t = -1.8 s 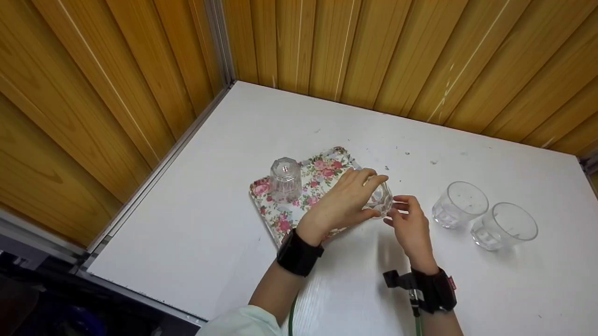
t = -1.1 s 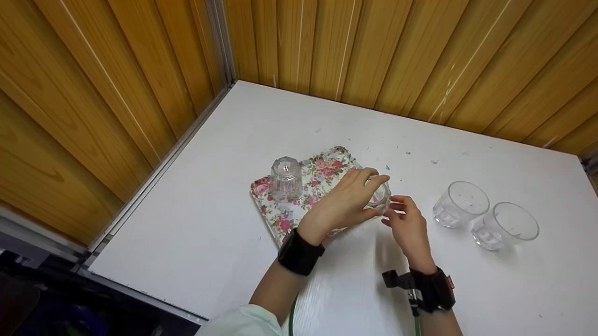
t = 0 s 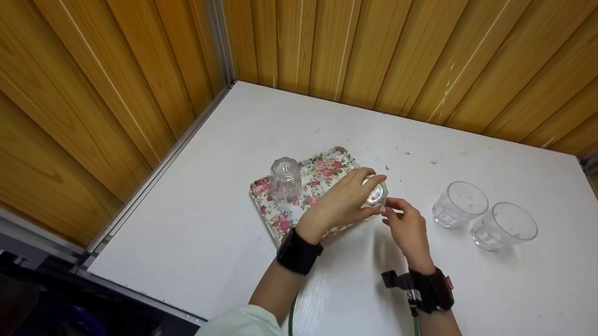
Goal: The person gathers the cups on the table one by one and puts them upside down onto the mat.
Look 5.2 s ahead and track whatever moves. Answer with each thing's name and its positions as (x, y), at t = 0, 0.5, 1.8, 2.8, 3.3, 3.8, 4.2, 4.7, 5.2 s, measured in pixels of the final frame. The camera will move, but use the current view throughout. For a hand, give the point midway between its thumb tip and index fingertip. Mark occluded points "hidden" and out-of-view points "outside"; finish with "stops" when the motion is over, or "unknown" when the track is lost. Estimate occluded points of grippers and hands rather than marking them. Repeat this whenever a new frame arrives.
clear faceted glass cup: (373, 193) (370, 192) (361, 188) (356, 186) (353, 184) (350, 182) (347, 181) (342, 179) (340, 177)
left hand: (387, 197) (384, 196) (377, 194) (372, 192) (369, 191) (366, 189) (364, 187) (360, 184) (358, 182)
right hand: (391, 206) (396, 205) (414, 202) (422, 202) (424, 202) (428, 201) (430, 201) (435, 201) (442, 200)

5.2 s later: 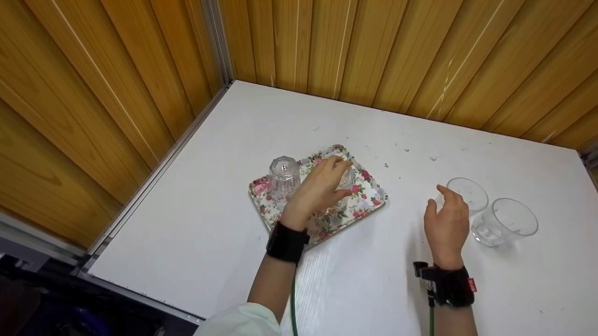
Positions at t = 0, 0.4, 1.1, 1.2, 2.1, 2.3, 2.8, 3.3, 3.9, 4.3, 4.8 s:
clear faceted glass cup: (338, 175) (337, 174) (334, 172) (333, 172) (325, 170) (323, 170) (323, 172) stops
left hand: (357, 180) (355, 179) (352, 175) (351, 175) (343, 164) (342, 165) (341, 166) (341, 167) (341, 168) (343, 167) (347, 168)
right hand: (441, 197) (447, 198) (455, 200) (455, 201) (455, 203) (454, 203) (454, 203) (454, 203) (455, 205) stops

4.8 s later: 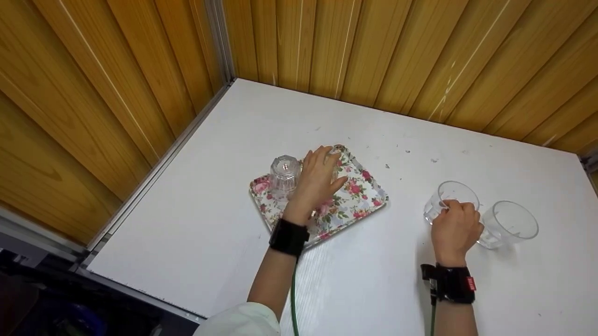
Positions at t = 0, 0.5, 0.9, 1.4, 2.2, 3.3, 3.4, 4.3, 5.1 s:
clear faceted glass cup: (451, 204) (450, 204) (446, 206) (442, 206) (433, 206) (424, 205) (423, 205) (421, 202) (419, 199)
left hand: (348, 168) (353, 169) (356, 169) (360, 170) (367, 175) (373, 181) (373, 181) (376, 183) (380, 187)
right hand: (452, 210) (452, 209) (452, 206) (450, 203) (448, 203) (443, 199) stops

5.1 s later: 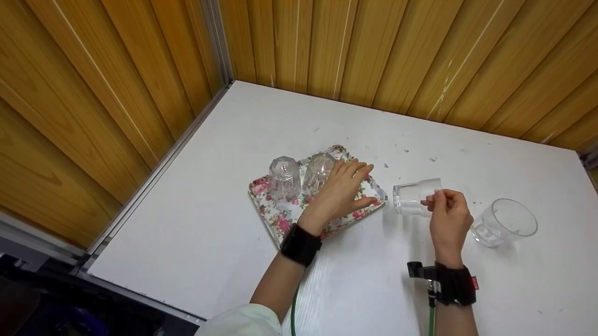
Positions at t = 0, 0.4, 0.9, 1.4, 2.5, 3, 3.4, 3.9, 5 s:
clear faceted glass cup: (418, 198) (416, 196) (414, 193) (412, 190) (405, 189) (403, 189) (403, 189) (399, 189) (396, 189)
right hand: (442, 194) (440, 193) (438, 192) (435, 191) (429, 191) (428, 191) (426, 191) (423, 191) (421, 192)

